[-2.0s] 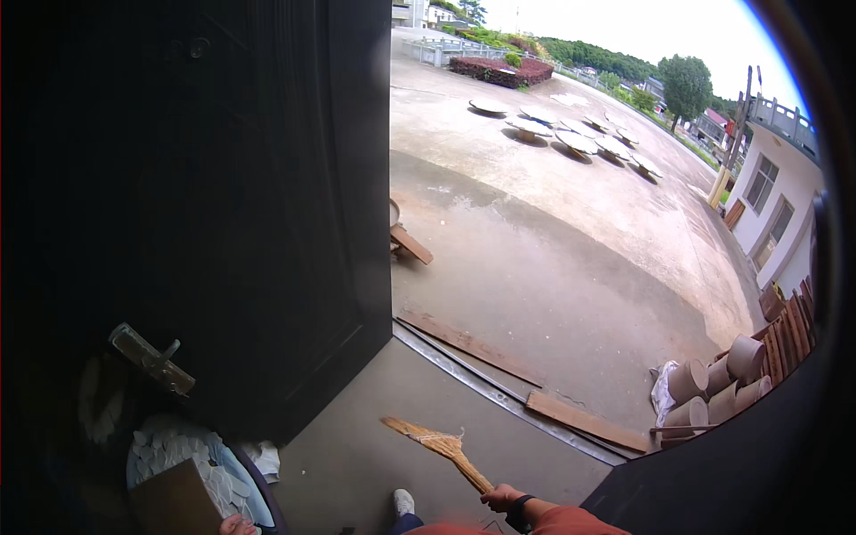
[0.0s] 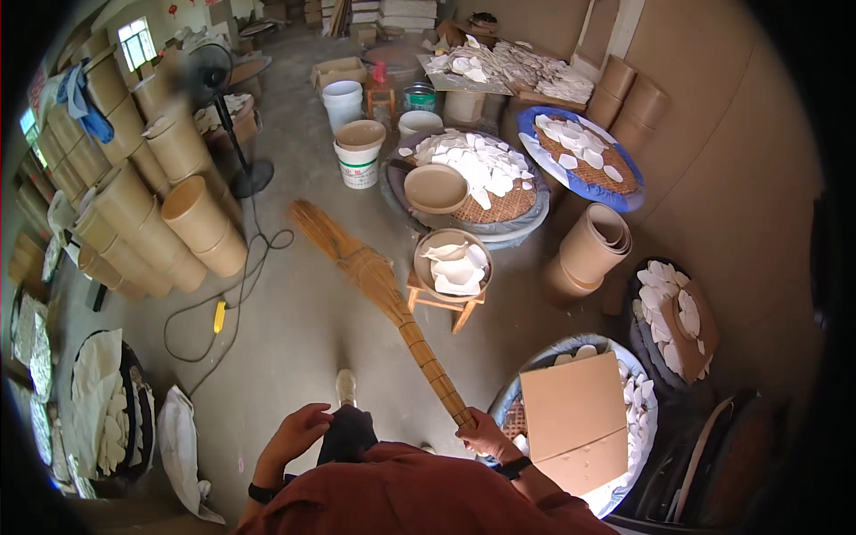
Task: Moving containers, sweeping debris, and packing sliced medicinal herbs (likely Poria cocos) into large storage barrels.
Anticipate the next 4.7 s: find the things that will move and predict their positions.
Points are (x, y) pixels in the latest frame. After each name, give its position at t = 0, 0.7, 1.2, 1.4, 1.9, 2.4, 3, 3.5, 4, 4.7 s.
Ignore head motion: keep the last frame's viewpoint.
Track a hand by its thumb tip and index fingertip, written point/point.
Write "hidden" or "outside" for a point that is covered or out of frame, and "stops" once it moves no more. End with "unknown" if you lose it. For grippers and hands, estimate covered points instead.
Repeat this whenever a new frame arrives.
straw broom: (379, 289) (445, 173) (442, 137) (435, 126) (426, 107) (370, 62) (291, 86) (276, 99) (316, 92) (315, 81)
white plastic bucket: (344, 104) (344, 104) (344, 104) (344, 104) (344, 104) (344, 104) (344, 104) (344, 104) (344, 104) (320, 92)
left hand: (328, 428)/(331, 411) (249, 193)/(255, 187) (286, 121)/(295, 121) (292, 102)/(302, 102) (308, 87)/(317, 87) (315, 76)/(319, 77) (271, 75)/(274, 76) (269, 69)/(271, 73) (300, 74)/(300, 79) (298, 79)/(299, 83)
right hand: (457, 434)/(458, 419) (409, 248)/(413, 251) (399, 176)/(399, 182) (384, 160)/(383, 165) (372, 137)/(379, 141) (380, 93)/(385, 93) (314, 79)/(317, 83) (287, 98)/(291, 100) (322, 86)/(323, 88) (308, 65)/(313, 69)

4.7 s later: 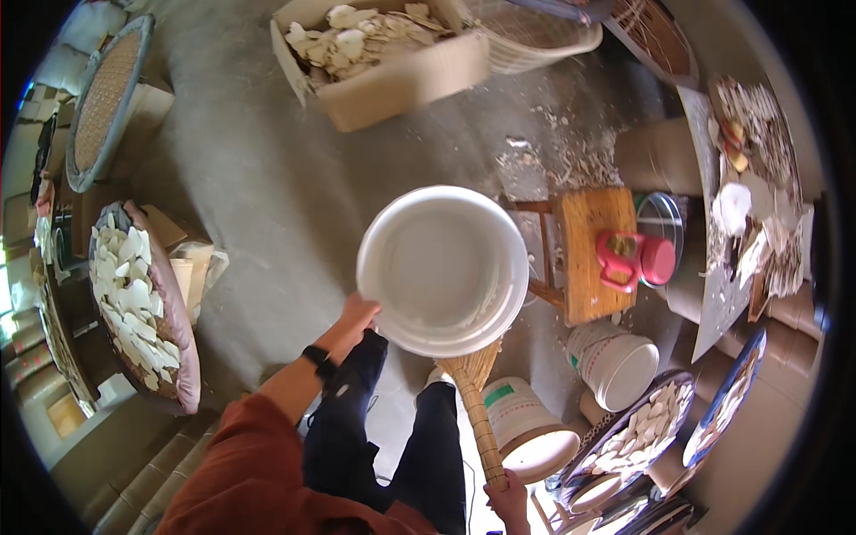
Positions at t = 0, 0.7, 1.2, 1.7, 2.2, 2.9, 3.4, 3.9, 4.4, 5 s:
straw broom: (469, 381) (351, 168) (489, 110) (524, 101) (502, 70) (543, 68) (563, 47) (604, 35) (629, 67) (624, 48)
white plastic bucket: (443, 272) (231, 210) (258, 176) (382, 173) stops
cardboard box of herb slices: (379, 53) (379, 53) (379, 53) (379, 53) (371, 40) (355, 44) outside stops
left hand: (377, 310)/(376, 296) (224, 260)/(233, 254) (270, 194)/(281, 190) (316, 96)/(338, 124) (352, 77)/(353, 84) (313, 89)/(316, 99) (495, 25)/(487, 31) outside/(563, 1) outside outside
right hand: (487, 486)/(500, 472) (425, 220)/(428, 220) (528, 195)/(527, 197) (553, 165)/(551, 172) (551, 113)/(550, 118) (595, 110)/(594, 115) (598, 94)/(594, 99) (619, 72)/(616, 79) (645, 92)/(638, 98) (641, 70)/(636, 78)

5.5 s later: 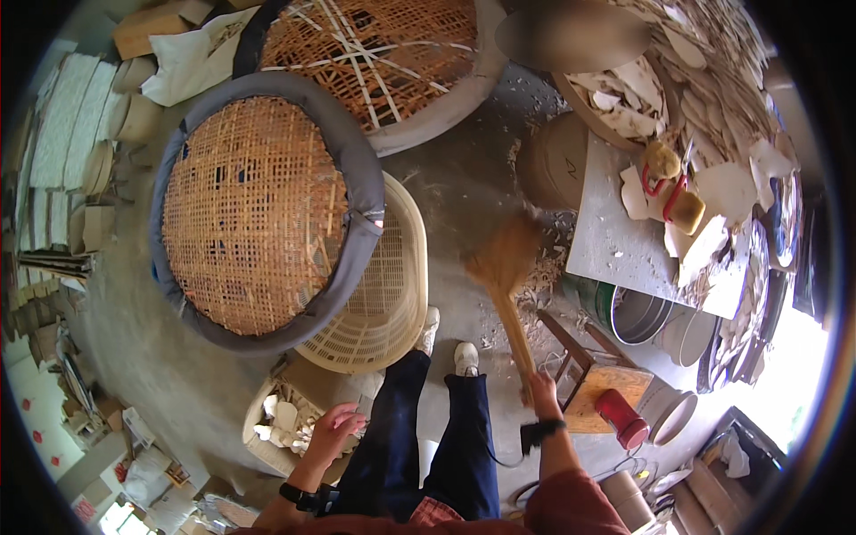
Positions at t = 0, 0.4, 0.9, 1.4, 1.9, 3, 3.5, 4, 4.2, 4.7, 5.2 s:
straw broom: (502, 281) (471, 296) (494, 353) (512, 330) (511, 349) (515, 345) (545, 315) (558, 365) (554, 358) (563, 308) (563, 308)
round brown tray: (615, 100) (615, 100) (615, 100) (615, 100) (615, 100) (615, 100) (615, 100) (639, 73) (633, 58) (666, 117) (671, 522)
left hand: (357, 415)/(359, 404) (359, 413)/(362, 399) (399, 452)/(401, 438) (433, 474)/(433, 456) (472, 492)/(474, 477) (524, 513)/(529, 489) (606, 127)/(583, 125) (588, 81)/(587, 81) (578, 69)/(580, 68) (566, 178)/(570, 150) (648, 527)/(661, 490)
right hand: (532, 373)/(529, 369) (524, 383)/(524, 378) (543, 451)/(549, 444) (561, 429)/(567, 419) (555, 446)/(556, 443) (553, 463)/(556, 453) (637, 364)/(638, 356) (646, 365)/(648, 354) (627, 378)/(625, 368) (675, 393)/(679, 370) outside/(649, 529)

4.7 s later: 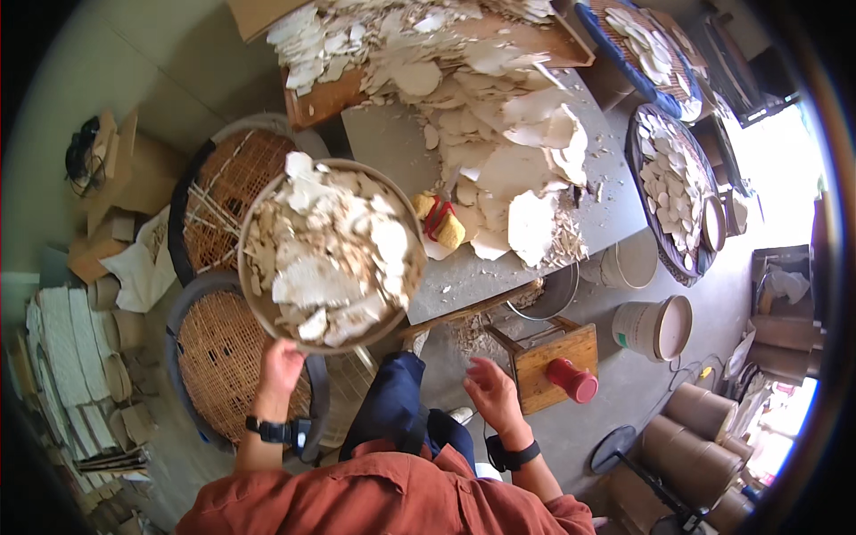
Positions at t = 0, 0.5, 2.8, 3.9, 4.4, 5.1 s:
round brown tray: (332, 254) (598, 491) outside outside outside (137, 533)
left hand: (293, 340)/(294, 323) (479, 482)/(496, 452) outside outside outside outside/(147, 530)
right hand: (474, 382)/(477, 363) (596, 491)/(592, 470) outside outside outside (150, 534)/(151, 525)

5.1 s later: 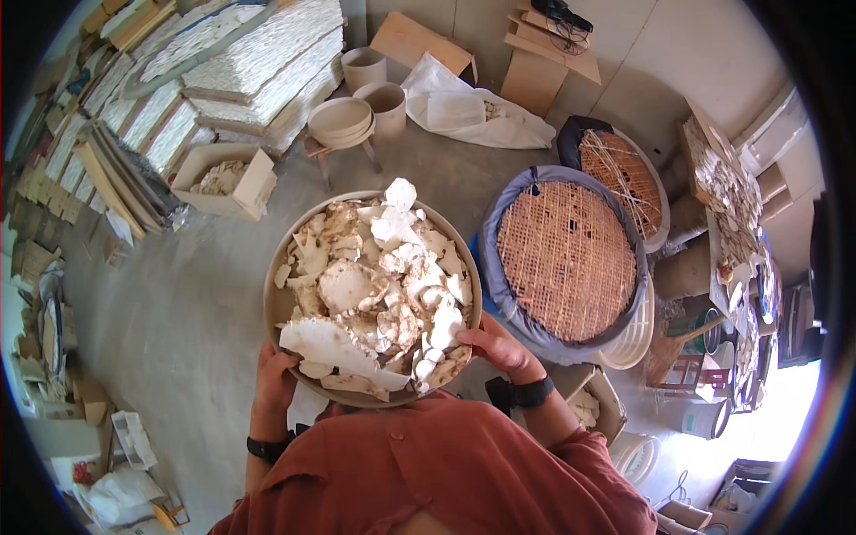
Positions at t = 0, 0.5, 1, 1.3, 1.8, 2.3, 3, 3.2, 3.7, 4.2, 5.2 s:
round brown tray: (372, 298) (412, 90) (457, 28) (472, 30) (497, 81) (494, 99) (469, 76) (473, 77) (478, 78) (475, 93) (460, 85)
white plastic scoop: (455, 111) (455, 111) (455, 111) (455, 111) (455, 111) (439, 106) (421, 67) stops
left hand: (292, 358)/(296, 319) (352, 84)/(364, 80) (419, 17)/(424, 19) (441, 12)/(447, 18) (451, 80)/(451, 81) (452, 107)/(452, 107) (422, 50)/(424, 48) (421, 51)/(423, 48) (424, 48)/(425, 46) (430, 45)/(431, 44) (436, 38)/(436, 37)
right hand: (459, 333)/(445, 315) (455, 135)/(446, 135) (482, 52)/(475, 52) (490, 50)/(486, 52) (502, 78)/(499, 79) (502, 97)/(501, 101) (479, 72)/(486, 74) (483, 71)/(492, 72) (493, 72)/(500, 72) (495, 88)/(499, 91) (474, 89)/(479, 92)

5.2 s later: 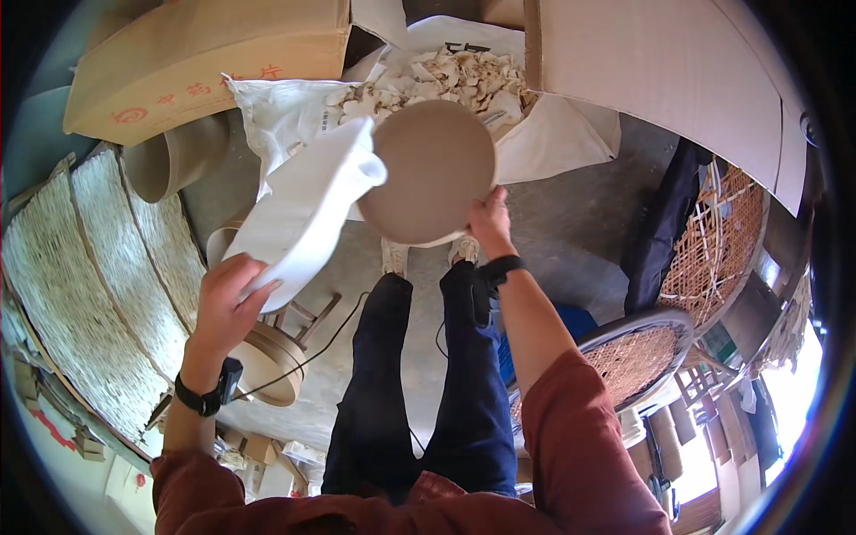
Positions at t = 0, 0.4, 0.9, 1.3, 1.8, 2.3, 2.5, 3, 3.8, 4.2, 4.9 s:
round brown tray: (427, 173) (512, 231) (463, 214) (428, 245) (525, 324) (479, 511) (458, 518) (440, 520) (453, 524) (470, 520) (540, 503)
white plastic scoop: (305, 211) (313, 166) stops
left hand: (268, 286)/(262, 280) (316, 239)/(317, 235) (323, 327)/(325, 315) (321, 403)/(323, 393) (302, 424)/(303, 409) outside outside outside outside outside (529, 489)/(530, 484)
right hand: (477, 201)/(490, 192) (550, 269)/(559, 267) (510, 252)/(517, 253) (474, 271)/(488, 262) (546, 368)/(554, 365) (475, 525)/(466, 521) (445, 530)/(439, 524) (412, 530)/(411, 529) (432, 533)/(433, 532) (453, 529)/(454, 527) (523, 511)/(526, 508)

